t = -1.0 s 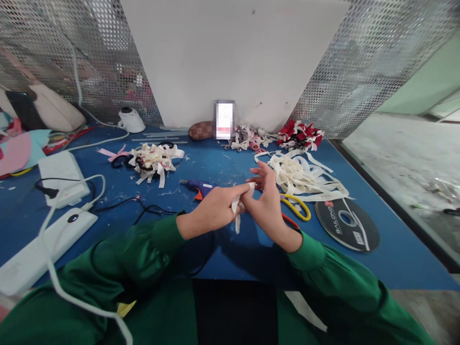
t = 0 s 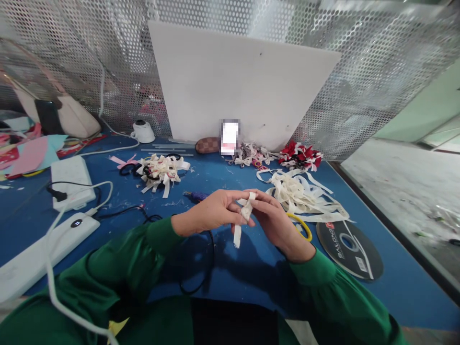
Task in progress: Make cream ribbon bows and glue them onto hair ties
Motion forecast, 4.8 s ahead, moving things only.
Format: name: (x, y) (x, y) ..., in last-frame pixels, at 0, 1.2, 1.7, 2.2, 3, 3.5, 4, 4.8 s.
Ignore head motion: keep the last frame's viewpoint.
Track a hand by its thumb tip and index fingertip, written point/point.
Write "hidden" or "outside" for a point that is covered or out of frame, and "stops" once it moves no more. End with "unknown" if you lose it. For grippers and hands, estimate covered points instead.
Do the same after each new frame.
cream ribbon strip for a bow: (245, 212) (242, 202) (243, 204) (240, 212) (245, 211) (248, 217) (245, 205) (234, 222)
left hand: (250, 223)/(263, 199) (246, 212)/(253, 186) (249, 212)/(252, 187) (243, 212)/(251, 195) (244, 216)/(255, 198) (252, 224)/(261, 203) (251, 214)/(255, 186) (241, 228)/(238, 206)
right hand: (249, 203)/(244, 196) (252, 194)/(253, 199) (256, 196)/(256, 203) (247, 205)/(240, 210) (249, 205)/(256, 197) (248, 209)/(246, 195) (247, 205)/(243, 201) (246, 212)/(250, 228)

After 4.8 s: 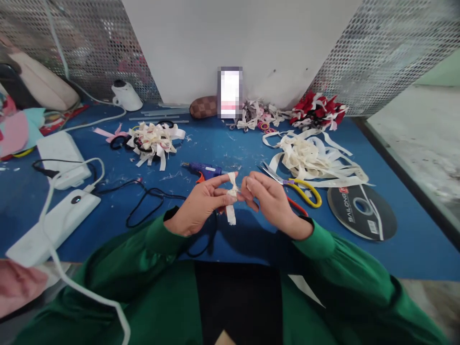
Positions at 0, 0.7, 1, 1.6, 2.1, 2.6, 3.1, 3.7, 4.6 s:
cream ribbon strip for a bow: (233, 193) (234, 199) (232, 203) (239, 194) (237, 193) (238, 194) (238, 196) (237, 194) (242, 190)
left hand: (241, 198)/(239, 175) (241, 202)/(241, 181) (236, 199)/(240, 184) (237, 188)/(245, 191) (236, 187)/(239, 187) (234, 185)/(236, 188) (235, 186)/(231, 202) (235, 185)/(227, 195) (242, 197)/(237, 198)
right hand: (247, 181)/(251, 198) (242, 207)/(234, 197) (235, 205)/(232, 209) (241, 186)/(245, 194) (244, 185)/(249, 193) (244, 187)/(249, 194) (243, 189)/(247, 196) (247, 188)/(250, 196) (242, 182)/(248, 189)

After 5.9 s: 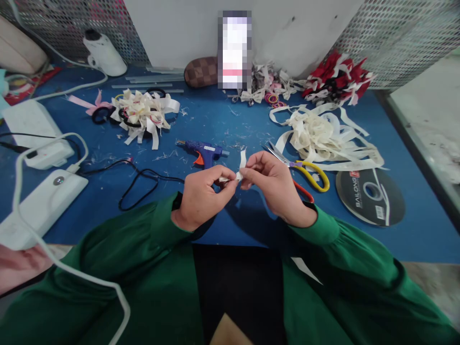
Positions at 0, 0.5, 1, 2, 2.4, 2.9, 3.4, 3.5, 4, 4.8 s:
cream ribbon strip for a bow: (239, 173) (235, 175) (234, 173) (237, 179) (239, 178) (239, 180) (237, 179) (237, 179) (241, 179) (240, 185)
left hand: (233, 180)/(235, 181) (234, 178)/(234, 179) (232, 178)/(233, 177) (235, 179)/(235, 179) (236, 180)/(236, 179) (241, 185)/(236, 182) (234, 179)/(237, 180) (232, 177)/(236, 180) (244, 185)/(236, 180) (246, 191)/(235, 182)
right hand: (239, 170)/(248, 169) (240, 181)/(234, 177) (242, 175)/(240, 180) (241, 179)/(241, 184) (241, 175)/(241, 180) (241, 176)/(242, 183) stops

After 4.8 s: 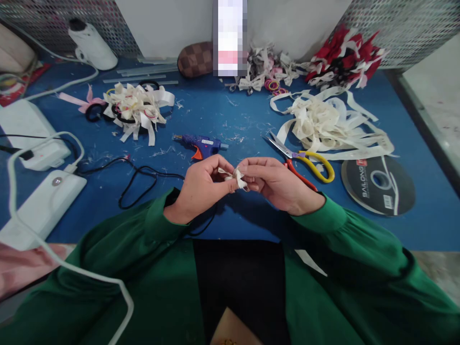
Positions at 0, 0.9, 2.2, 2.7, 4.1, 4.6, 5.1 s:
cream ribbon strip for a bow: (239, 179) (232, 170) (234, 166) (235, 166) (231, 164) (232, 167) (236, 172)
left hand: (246, 185)/(234, 176) (229, 162)/(231, 174) (239, 166)/(223, 163) (240, 168)/(233, 178) (225, 160)/(237, 161) (236, 165)/(233, 175) (233, 172)/(233, 176)
right hand: (238, 169)/(242, 177) (238, 167)/(237, 171) (240, 168)/(241, 175) (237, 174)/(237, 180) (247, 166)/(244, 172) (241, 169)/(237, 173) (226, 183)/(234, 193)

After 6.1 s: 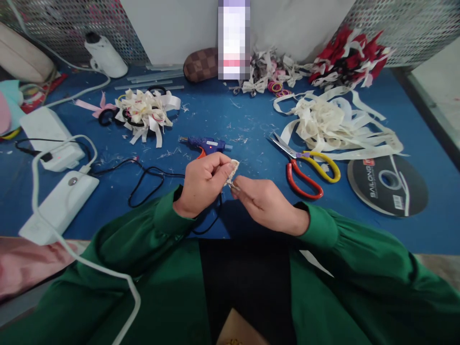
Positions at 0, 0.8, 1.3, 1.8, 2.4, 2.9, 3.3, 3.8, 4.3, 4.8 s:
cream ribbon strip for a bow: (232, 173) (232, 181) (235, 186) (231, 184) (240, 169) (240, 165) (237, 167) (246, 185) stops
left hand: (235, 162)/(234, 171) (241, 168)/(239, 172) (245, 174)/(242, 179) (243, 171)/(240, 173) (241, 165)/(231, 160) (243, 169)/(238, 170) (242, 168)/(239, 172) (251, 183)/(244, 186) (253, 188)/(240, 192) (250, 187)/(245, 190)
right hand: (237, 187)/(236, 197) (229, 185)/(235, 191) (226, 191)/(233, 198) (224, 191)/(227, 194) (241, 165)/(243, 172) (250, 159)/(245, 156) (245, 165)/(245, 169) (243, 172)/(238, 175) (242, 172)/(245, 176) (243, 171)/(247, 176)

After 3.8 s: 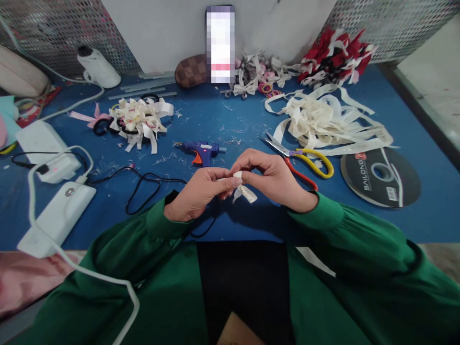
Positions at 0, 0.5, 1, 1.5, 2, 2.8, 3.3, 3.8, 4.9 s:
cream ribbon strip for a bow: (240, 186) (241, 187) (239, 185) (231, 177) (234, 168) (237, 170) (239, 172) (235, 169) (234, 176)
left hand: (244, 184)/(238, 187) (247, 189)/(235, 193) (245, 188)/(240, 191) (238, 171)/(233, 177) (233, 167)/(234, 170) (238, 175)/(231, 183) (239, 177)/(231, 185) (233, 167)/(229, 172) (234, 166)/(232, 168)
right hand: (236, 174)/(232, 176) (235, 174)/(238, 177) (237, 172)/(240, 177) (238, 166)/(241, 163) (236, 163)/(244, 167) (240, 178)/(254, 180) (244, 176)/(255, 180) (234, 173)/(239, 176) (231, 179)/(240, 182)

